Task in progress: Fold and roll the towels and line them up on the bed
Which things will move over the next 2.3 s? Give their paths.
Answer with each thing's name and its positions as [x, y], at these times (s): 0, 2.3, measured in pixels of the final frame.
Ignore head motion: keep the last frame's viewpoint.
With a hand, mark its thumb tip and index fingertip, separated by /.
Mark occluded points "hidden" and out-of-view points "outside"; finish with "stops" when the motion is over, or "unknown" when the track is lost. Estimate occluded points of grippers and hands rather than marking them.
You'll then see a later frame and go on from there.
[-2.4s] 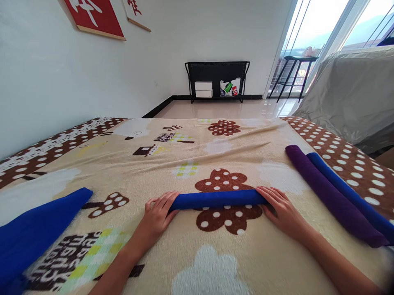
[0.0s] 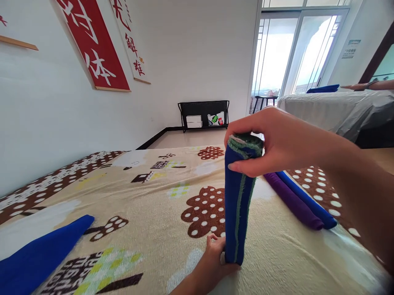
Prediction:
left hand: [239, 274]/[235, 257] [248, 280]/[243, 243]

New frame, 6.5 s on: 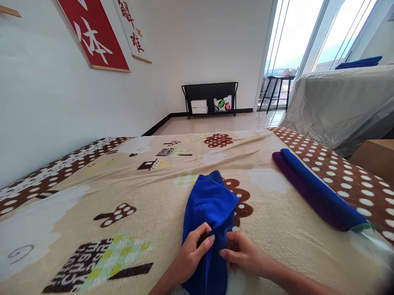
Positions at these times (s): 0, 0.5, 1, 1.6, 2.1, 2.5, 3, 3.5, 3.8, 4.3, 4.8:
blue towel with white tag: [223, 197] [239, 215] [249, 216] [259, 218] [258, 218] [236, 211] [236, 212] [234, 220] [239, 214] [233, 227] [226, 241]
blue towel: [203, 220] hidden hidden [76, 233] [55, 240] stops
right hand: [220, 251]/[227, 253] [274, 206]/[272, 204] unknown

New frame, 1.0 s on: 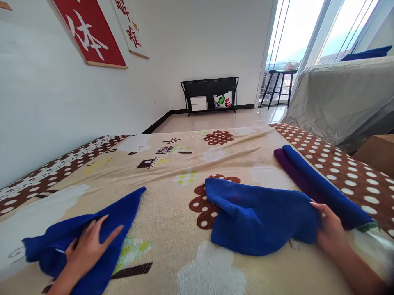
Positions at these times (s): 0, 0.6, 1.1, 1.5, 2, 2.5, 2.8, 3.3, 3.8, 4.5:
blue towel with white tag: [249, 215] [259, 216] [259, 216] [237, 210] [236, 211] [235, 219] [239, 213] [233, 226] [226, 240] [223, 240]
blue towel: hidden [76, 232] [55, 240] stops

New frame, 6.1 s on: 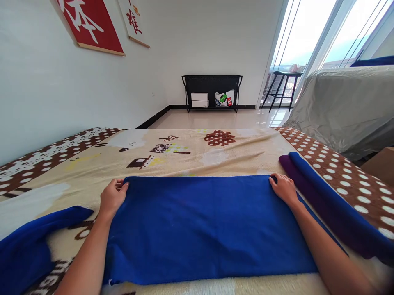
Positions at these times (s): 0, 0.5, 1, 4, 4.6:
left hand: [130, 183]/[127, 183] [151, 184]/[150, 176] [148, 189]/[147, 180] [127, 270]/[131, 244] [220, 193]/[220, 183]
right hand: [271, 178]/[270, 177] [270, 178]/[270, 177] [270, 178]/[270, 177] [327, 266]/[319, 243] [222, 190]/[217, 181]

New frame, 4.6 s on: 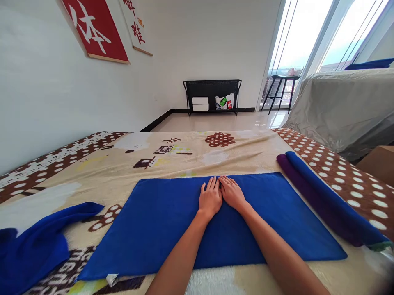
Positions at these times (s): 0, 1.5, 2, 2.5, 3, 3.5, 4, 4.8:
left hand: [220, 189]/[221, 180] [153, 188]/[149, 180] [153, 188]/[149, 180] [172, 188]/[174, 176] [215, 187]/[215, 179] [193, 186]/[190, 178] [154, 186]/[150, 180] [204, 233]/[205, 210]
right hand: [222, 187]/[217, 179] [273, 181]/[273, 175] [273, 181]/[272, 175] [255, 180]/[252, 172] [217, 185]/[214, 179] [239, 182]/[238, 176] [272, 179]/[272, 174] [246, 219]/[241, 203]

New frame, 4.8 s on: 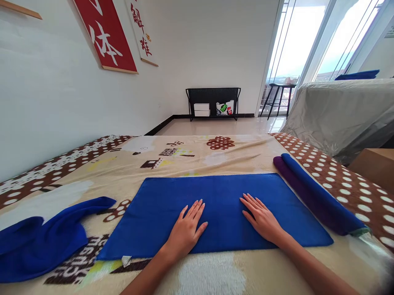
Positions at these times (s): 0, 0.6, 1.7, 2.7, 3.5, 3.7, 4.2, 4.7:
blue towel with white tag: [214, 211] [214, 211] [214, 211] [214, 211] [214, 209] [216, 207] [245, 180] [242, 184]
left hand: [206, 224]/[207, 204] [127, 250]/[127, 228] [141, 253]/[146, 229] [216, 176]/[213, 172] [216, 174]/[212, 169] [214, 165]/[210, 161] [174, 116]/[170, 121] [145, 101]/[140, 101]
right hand: [244, 213]/[240, 199] [298, 229]/[295, 209] [294, 263]/[284, 244] [215, 248]/[213, 239] [220, 248]/[217, 246] [236, 248]/[226, 245] [334, 126]/[327, 120] [329, 92]/[320, 93]

